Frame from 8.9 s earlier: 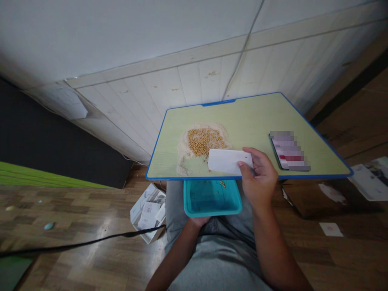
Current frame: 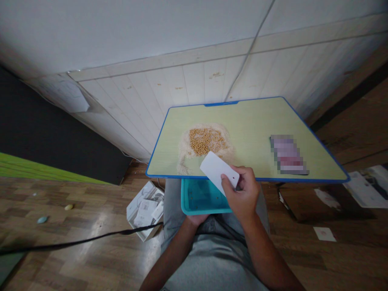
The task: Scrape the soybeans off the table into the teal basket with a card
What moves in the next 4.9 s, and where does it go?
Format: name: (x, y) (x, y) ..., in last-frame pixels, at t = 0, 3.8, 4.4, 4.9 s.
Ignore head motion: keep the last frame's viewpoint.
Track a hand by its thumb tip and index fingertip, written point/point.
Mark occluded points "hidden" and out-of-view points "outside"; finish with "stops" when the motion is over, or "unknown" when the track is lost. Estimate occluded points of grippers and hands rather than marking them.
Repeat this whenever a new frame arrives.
white card: (219, 172) (240, 153) (235, 153) (237, 153)
left hand: (195, 183)/(210, 180) (197, 194)/(206, 188) unknown
right hand: (222, 175)/(227, 171) (250, 158)/(248, 147) (246, 158)/(242, 147) (246, 158)/(244, 147)

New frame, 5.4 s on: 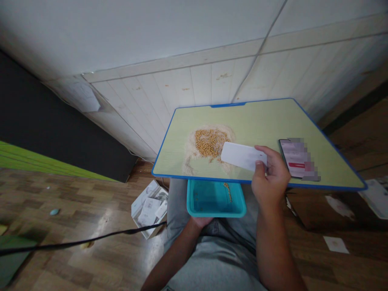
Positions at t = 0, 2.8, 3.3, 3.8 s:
white card: (244, 156) (235, 157) stops
right hand: (253, 160)/(252, 149) (246, 161)/(242, 149) stops

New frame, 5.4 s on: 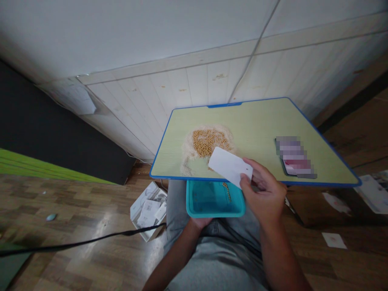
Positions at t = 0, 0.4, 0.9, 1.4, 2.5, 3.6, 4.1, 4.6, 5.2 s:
white card: (230, 167) (227, 171) (241, 168) (230, 164) (215, 173) (235, 166) (243, 164) (237, 164) (227, 166)
right hand: (238, 175)/(238, 161) (237, 178)/(234, 164) (247, 173)/(252, 161) (239, 171)/(238, 160) (227, 174)/(221, 169) (244, 172)/(246, 160) (250, 171)/(254, 158) (246, 171)/(245, 160) (238, 171)/(235, 163)

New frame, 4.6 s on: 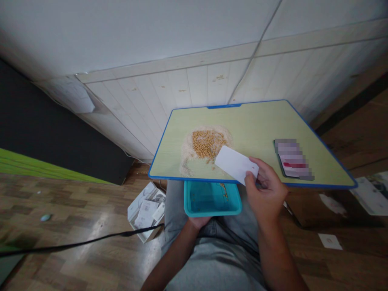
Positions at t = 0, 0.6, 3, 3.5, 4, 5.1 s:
white card: (236, 165) (226, 167) (233, 166) (232, 166) (237, 161) (227, 159)
right hand: (245, 173)/(245, 161) (237, 172)/(234, 164) (243, 172)/(243, 163) (240, 172)/(242, 162) (243, 168)/(246, 156) (237, 163)/(234, 153)

